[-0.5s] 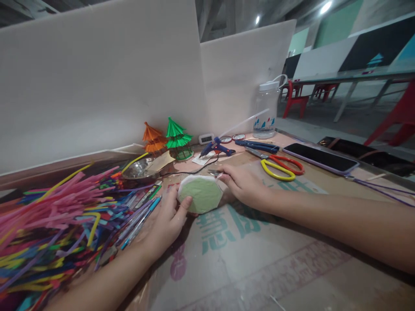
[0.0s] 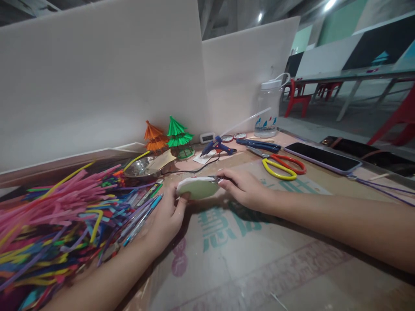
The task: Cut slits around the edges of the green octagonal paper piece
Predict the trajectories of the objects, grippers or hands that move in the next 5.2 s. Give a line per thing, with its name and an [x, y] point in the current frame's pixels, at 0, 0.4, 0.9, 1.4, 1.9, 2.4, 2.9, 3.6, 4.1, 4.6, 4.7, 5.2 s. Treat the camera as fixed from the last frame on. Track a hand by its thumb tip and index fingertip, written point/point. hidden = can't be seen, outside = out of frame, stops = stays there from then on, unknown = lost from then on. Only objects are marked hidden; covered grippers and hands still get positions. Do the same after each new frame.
left hand: [186, 193]/[186, 187] [185, 194]/[186, 187] [186, 195]/[187, 188] [185, 193]/[186, 188] [186, 194]/[187, 187] [186, 194]/[186, 187] [188, 196]/[191, 188] [193, 195]/[189, 186] [189, 192]/[188, 182] [191, 197]/[189, 186] stops

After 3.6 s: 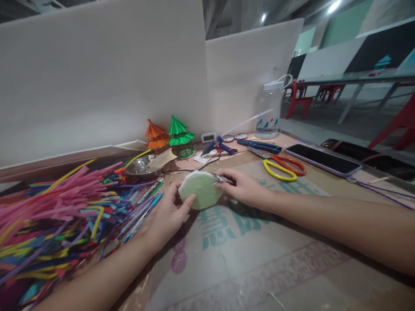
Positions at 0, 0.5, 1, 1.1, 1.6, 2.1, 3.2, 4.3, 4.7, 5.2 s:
small pink thread snips: [224, 180] [223, 170] [221, 178] [221, 178] [220, 180] [220, 178] [220, 178] [217, 184] [217, 184] [222, 173]
right hand: [215, 184]/[216, 181] [219, 174]/[215, 174] [218, 179]/[216, 183] [218, 179]/[217, 185] [219, 181]/[215, 186] [219, 180]/[218, 183] [219, 181]/[215, 181] [217, 184]/[212, 187] [218, 183]/[214, 188] [221, 173]/[215, 174]

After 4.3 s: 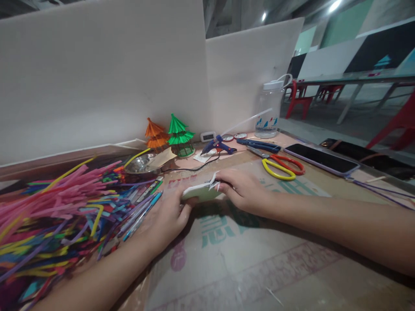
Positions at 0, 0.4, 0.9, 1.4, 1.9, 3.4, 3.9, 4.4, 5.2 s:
green octagonal paper piece: [201, 192] [202, 193] [198, 185] [195, 188] [195, 188] [198, 191] [197, 192] [183, 175] [177, 173]
small pink thread snips: [217, 183] [218, 183] [221, 172] [219, 182] [217, 183] [215, 184] [214, 179] [229, 165] [235, 168]
left hand: [191, 199]/[192, 190] [191, 199]/[192, 192] [189, 192]/[189, 183] [188, 192]/[190, 186] [187, 193]/[190, 186] [188, 197]/[194, 191] [191, 195]/[196, 191] [183, 178]/[179, 169] [178, 177]/[176, 168]
right hand: [217, 183]/[212, 186] [217, 182]/[214, 187] [221, 172]/[214, 173] [217, 184]/[210, 183] [217, 184]/[208, 184] [217, 186]/[209, 184] [219, 181]/[212, 181] [229, 167]/[223, 163] [225, 219]/[215, 205]

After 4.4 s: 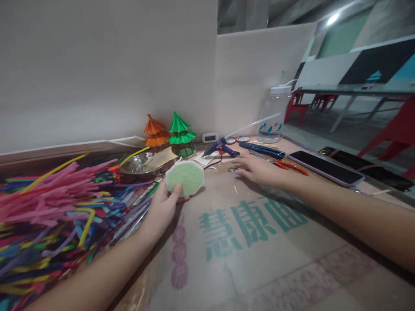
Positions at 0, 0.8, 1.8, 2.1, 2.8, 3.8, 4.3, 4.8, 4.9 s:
green octagonal paper piece: [185, 178] [179, 178] [166, 176] [167, 177] [187, 184] [200, 204] [206, 205] stops
small pink thread snips: [235, 169] [247, 175] [247, 175] [247, 175] [247, 175] [240, 165] [247, 159] [257, 147] [257, 147]
left hand: [186, 182]/[180, 171] [181, 180]/[178, 170] [169, 177]/[165, 169] [172, 177]/[168, 170] [185, 184]/[183, 177] [201, 187]/[202, 172] [243, 163]/[238, 162] unknown
right hand: [233, 172]/[226, 166] [233, 230]/[219, 212] [203, 180]/[197, 181] [204, 179]/[202, 181] [252, 183]/[243, 180] [241, 168]/[241, 170] [239, 163]/[240, 165] [245, 153]/[242, 147] [245, 155]/[242, 148]

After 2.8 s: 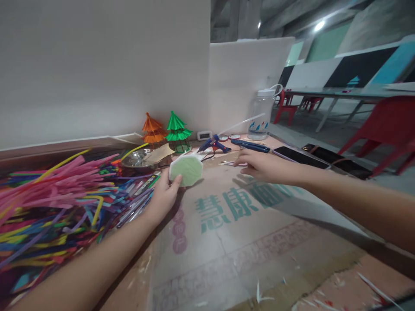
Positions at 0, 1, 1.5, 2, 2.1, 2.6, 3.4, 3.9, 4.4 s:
green octagonal paper piece: [186, 170] [197, 186] [202, 187] [202, 187] [202, 187] [202, 187] [202, 187] [195, 186] hidden
small pink thread snips: [232, 163] [230, 158] [235, 152] [244, 141] [243, 141] [245, 148] [299, 106] [242, 151] hidden
left hand: [183, 174]/[181, 169] [197, 178]/[197, 165] [233, 156]/[230, 156] unknown
right hand: [240, 172]/[233, 170] [232, 162]/[232, 164] [230, 156]/[231, 158] [235, 148]/[232, 142] [234, 149]/[232, 143] [225, 163]/[219, 167] [260, 125]/[253, 136] [236, 155]/[231, 158] [239, 181]/[234, 184]

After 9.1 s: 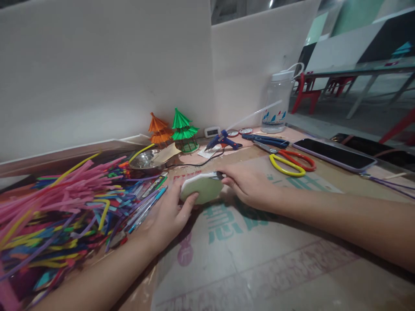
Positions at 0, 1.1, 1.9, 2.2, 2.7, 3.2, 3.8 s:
small pink thread snips: [222, 175] [217, 179] [220, 179] [220, 181] [219, 176] [217, 184] [217, 177]
left hand: [193, 194]/[192, 180] [194, 198]/[194, 186] [190, 191]/[189, 185] [190, 191]/[191, 185] [189, 191]/[189, 183] [191, 196]/[196, 189] [191, 194]/[193, 184]
right hand: [222, 178]/[210, 173] [219, 181]/[208, 178] [222, 183]/[212, 177] [222, 184]/[213, 180] [223, 179]/[214, 175] [219, 188]/[208, 184] [221, 180]/[212, 178]

